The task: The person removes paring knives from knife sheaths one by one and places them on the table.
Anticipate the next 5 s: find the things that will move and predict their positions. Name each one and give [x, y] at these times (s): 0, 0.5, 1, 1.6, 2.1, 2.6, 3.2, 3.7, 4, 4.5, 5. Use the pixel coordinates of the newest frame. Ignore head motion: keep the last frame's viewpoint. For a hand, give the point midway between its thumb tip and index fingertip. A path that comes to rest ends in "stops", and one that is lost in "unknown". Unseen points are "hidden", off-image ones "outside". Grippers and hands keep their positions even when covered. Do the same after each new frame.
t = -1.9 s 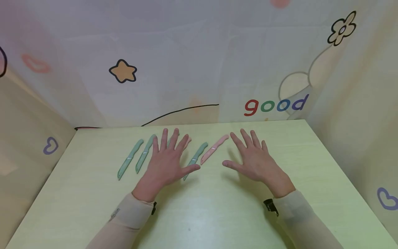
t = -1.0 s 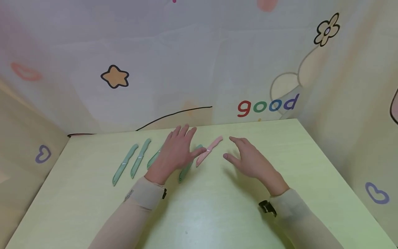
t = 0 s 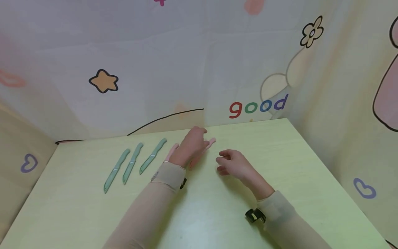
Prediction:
pink paring knife: [210, 143] [214, 140] [211, 143] [208, 146] [202, 142] [193, 140] [187, 145] [185, 148] [184, 149] [185, 147] [185, 146]
pink knife sheath: [195, 163] [197, 164] [200, 166] [207, 165] [208, 160] [204, 154] [201, 151] [198, 150] [197, 149] [192, 147] [189, 145]
left hand: [211, 136] [214, 141] [213, 142] [211, 138] [202, 132] [192, 133] [186, 138] [185, 144] stops
right hand: [219, 154] [216, 157] [213, 159] [209, 159] [208, 156] [206, 153] [203, 150] [201, 148] [199, 148] [198, 146] [196, 145]

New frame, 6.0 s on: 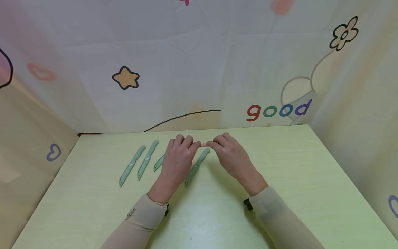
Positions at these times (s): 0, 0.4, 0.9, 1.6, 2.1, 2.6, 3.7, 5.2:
pink paring knife: [201, 145] [202, 145] [201, 144] [200, 143] [199, 143] [197, 142] [194, 141] [215, 130]
pink knife sheath: [205, 145] [206, 145] [206, 144] [208, 143] [210, 142] [210, 141] [214, 140] [242, 126]
left hand: [198, 144] [198, 144] [197, 144] [196, 142] [195, 142] [194, 141] [193, 140] [217, 131]
right hand: [213, 145] [213, 145] [214, 144] [215, 143] [217, 142] [217, 142] [220, 141] [241, 127]

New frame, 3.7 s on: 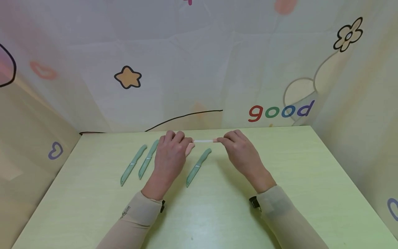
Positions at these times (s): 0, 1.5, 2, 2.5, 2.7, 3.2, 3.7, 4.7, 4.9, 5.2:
pink paring knife: [195, 141] [216, 133] [235, 135] [241, 146] [241, 148] [241, 151] stops
pink knife sheath: [215, 140] [244, 127] [250, 130] [249, 140] [248, 145] [247, 151] stops
left hand: [194, 141] [218, 131] [233, 136] [239, 147] [239, 149] [238, 152] [237, 152] [236, 145] [233, 143] [226, 142]
right hand: [221, 142] [243, 128] [248, 129] [248, 138] [248, 142] [247, 148] [246, 148] [248, 143] stops

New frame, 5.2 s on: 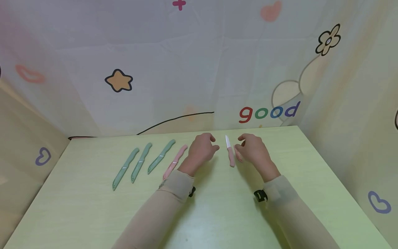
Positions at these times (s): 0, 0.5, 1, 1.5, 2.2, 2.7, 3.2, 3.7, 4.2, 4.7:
green paring knife: [195, 161] [195, 161] [195, 161] [200, 155] [198, 157] [197, 160] [195, 155] [192, 153] stops
green knife sheath: [186, 175] [186, 175] [186, 175] [186, 176] [186, 178] [192, 180] [198, 174] [203, 169] [204, 161] [205, 156]
left hand: [217, 143] [206, 145] [202, 147] [201, 152] [198, 152] [204, 149] [199, 142] [193, 141] [189, 143] [190, 149]
right hand: [237, 142] [229, 144] [218, 154] [210, 164] [204, 167] [200, 170] [201, 167] [204, 163] [206, 158] [208, 154]

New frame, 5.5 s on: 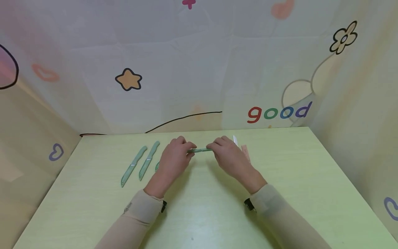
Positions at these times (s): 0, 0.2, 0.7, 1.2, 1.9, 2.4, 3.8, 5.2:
green paring knife: [197, 151] [198, 149] [200, 145] [200, 144] [199, 143] [198, 142] [194, 140] [191, 138]
green knife sheath: [205, 150] [205, 148] [204, 145] [205, 143] [206, 142] [207, 141] [212, 139] [219, 136]
left hand: [197, 150] [196, 148] [194, 144] [196, 143] [195, 142] [195, 142] [194, 141] [193, 140]
right hand: [212, 149] [212, 146] [211, 144] [213, 143] [214, 142] [215, 141] [218, 140] [224, 137]

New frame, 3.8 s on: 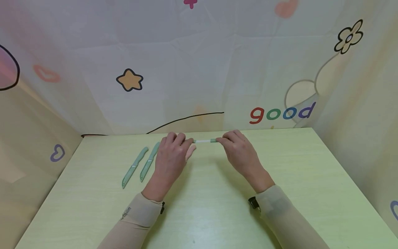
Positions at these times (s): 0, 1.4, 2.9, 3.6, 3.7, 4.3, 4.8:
green paring knife: [195, 141] [192, 139] [216, 135] [223, 143] [223, 145] [223, 148] [224, 149]
green knife sheath: [213, 140] [221, 137] [236, 133] [232, 143] [231, 144] [230, 150] [230, 151]
left hand: [195, 142] [194, 141] [216, 137] [223, 144] [223, 145] [223, 148] [224, 150]
right hand: [220, 141] [226, 138] [237, 130] [235, 137] [235, 139] [233, 145] [233, 146]

